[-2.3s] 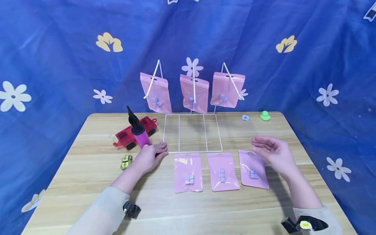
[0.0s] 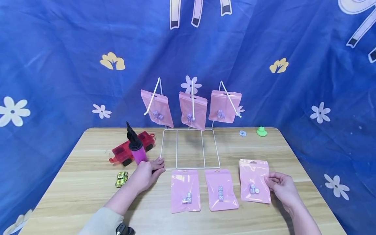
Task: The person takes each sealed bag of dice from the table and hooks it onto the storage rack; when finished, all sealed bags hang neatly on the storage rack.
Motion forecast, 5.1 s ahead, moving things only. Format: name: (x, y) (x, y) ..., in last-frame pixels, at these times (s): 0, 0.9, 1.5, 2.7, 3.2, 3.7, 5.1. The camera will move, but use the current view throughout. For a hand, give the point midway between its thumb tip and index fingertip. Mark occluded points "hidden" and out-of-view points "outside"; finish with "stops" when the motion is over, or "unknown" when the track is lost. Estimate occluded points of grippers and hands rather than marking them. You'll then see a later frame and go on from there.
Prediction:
pink sealed bag of dice: (255, 181) (254, 152) (247, 139) (234, 126) (230, 121) (229, 114) (227, 112)
right hand: (255, 179) (257, 152) (249, 138) (235, 125) (231, 120) (232, 115) (225, 181)

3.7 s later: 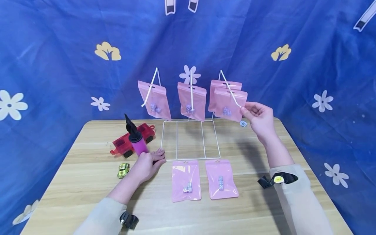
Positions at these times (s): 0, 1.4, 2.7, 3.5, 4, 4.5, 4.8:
pink sealed bag of dice: (221, 180) (221, 180) (220, 177) (224, 162) (226, 149) (218, 139) (211, 134)
right hand: (232, 107) (225, 172) (219, 176) (225, 163) (226, 152) (219, 142) (213, 137)

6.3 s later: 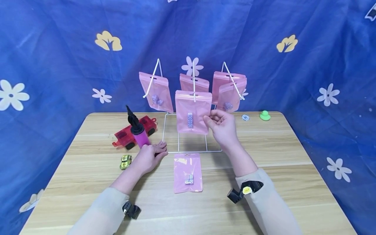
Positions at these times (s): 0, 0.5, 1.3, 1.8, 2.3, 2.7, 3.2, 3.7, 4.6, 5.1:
pink sealed bag of dice: (193, 113) (194, 107) (195, 103) stops
pink sealed bag of dice: (188, 173) (188, 173) (188, 173) (188, 173) (188, 173) (188, 172) (188, 170) (193, 150) (174, 127) (152, 122)
right hand: (195, 117) (194, 113) (202, 135) (197, 161) (190, 171) (189, 171) (190, 169) (196, 155) (179, 133) (161, 129)

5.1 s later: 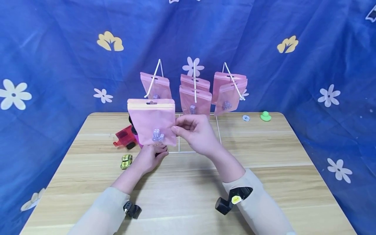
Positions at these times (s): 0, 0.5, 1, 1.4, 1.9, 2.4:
pink sealed bag of dice: (153, 122) (149, 118) (152, 115) (153, 111) (154, 104) (153, 96)
right hand: (162, 129) (155, 123) (156, 120) (157, 116) (157, 109) (162, 110)

